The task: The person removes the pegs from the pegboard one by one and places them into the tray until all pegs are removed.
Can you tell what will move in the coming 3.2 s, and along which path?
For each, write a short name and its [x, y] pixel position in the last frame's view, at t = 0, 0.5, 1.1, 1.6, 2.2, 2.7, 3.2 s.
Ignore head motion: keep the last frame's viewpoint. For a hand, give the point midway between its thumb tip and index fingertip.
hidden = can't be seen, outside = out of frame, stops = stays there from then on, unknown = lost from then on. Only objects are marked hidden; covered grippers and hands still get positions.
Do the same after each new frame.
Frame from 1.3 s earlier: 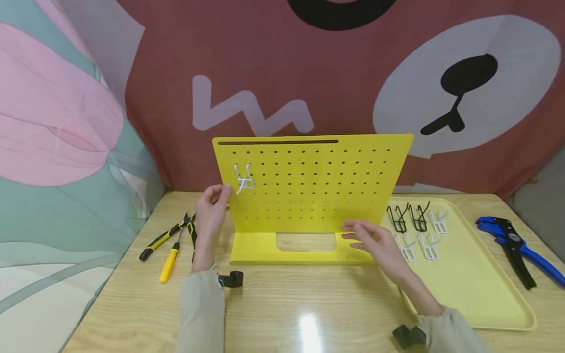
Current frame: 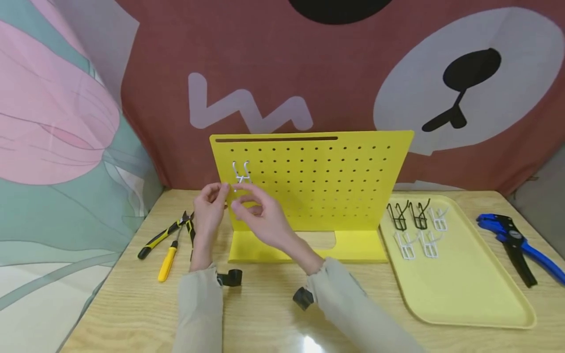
white wire peg hook: [242, 176] [241, 176] [239, 176] [236, 190] [279, 236] [330, 244] [409, 225]
right hand: [236, 195] [233, 191] [234, 193] [241, 189] [284, 222] [338, 233] [416, 213]

